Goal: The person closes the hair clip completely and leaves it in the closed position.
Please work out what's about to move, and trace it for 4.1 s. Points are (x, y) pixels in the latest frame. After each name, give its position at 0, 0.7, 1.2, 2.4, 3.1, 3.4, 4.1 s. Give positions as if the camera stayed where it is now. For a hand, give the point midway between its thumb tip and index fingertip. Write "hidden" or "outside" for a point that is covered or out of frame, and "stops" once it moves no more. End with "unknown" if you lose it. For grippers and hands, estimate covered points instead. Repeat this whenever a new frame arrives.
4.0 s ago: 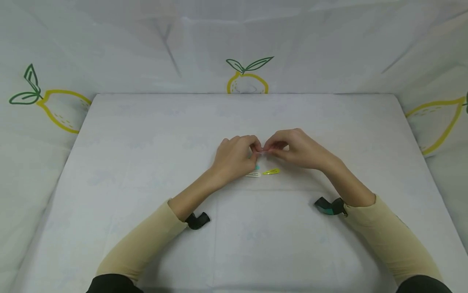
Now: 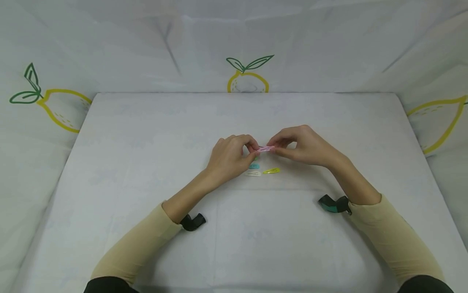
pink hair clip: (266, 149) (267, 151) (267, 151) (268, 153) (268, 153) (269, 161) (269, 161)
right hand: (277, 151) (278, 153) (280, 154) (278, 157) (278, 156) (279, 156) (280, 162)

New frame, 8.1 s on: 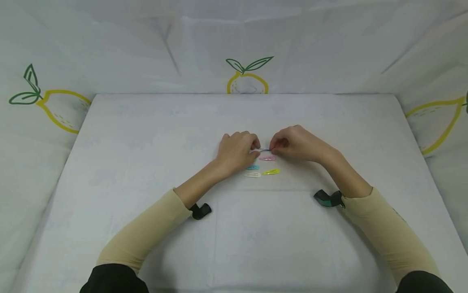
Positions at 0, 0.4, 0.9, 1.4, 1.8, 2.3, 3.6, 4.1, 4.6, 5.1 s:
purple hair clip: (265, 150) (265, 150) (265, 145) (266, 146) (267, 148) (265, 149) (270, 154) (270, 158) (271, 162) (270, 163)
left hand: (264, 151) (264, 151) (265, 148) (266, 149) (266, 149) (266, 151) (269, 158) (269, 161) (269, 165) (268, 166)
right hand: (279, 152) (279, 152) (278, 147) (278, 147) (279, 149) (278, 149) (283, 156) (283, 160) (282, 165) (281, 167)

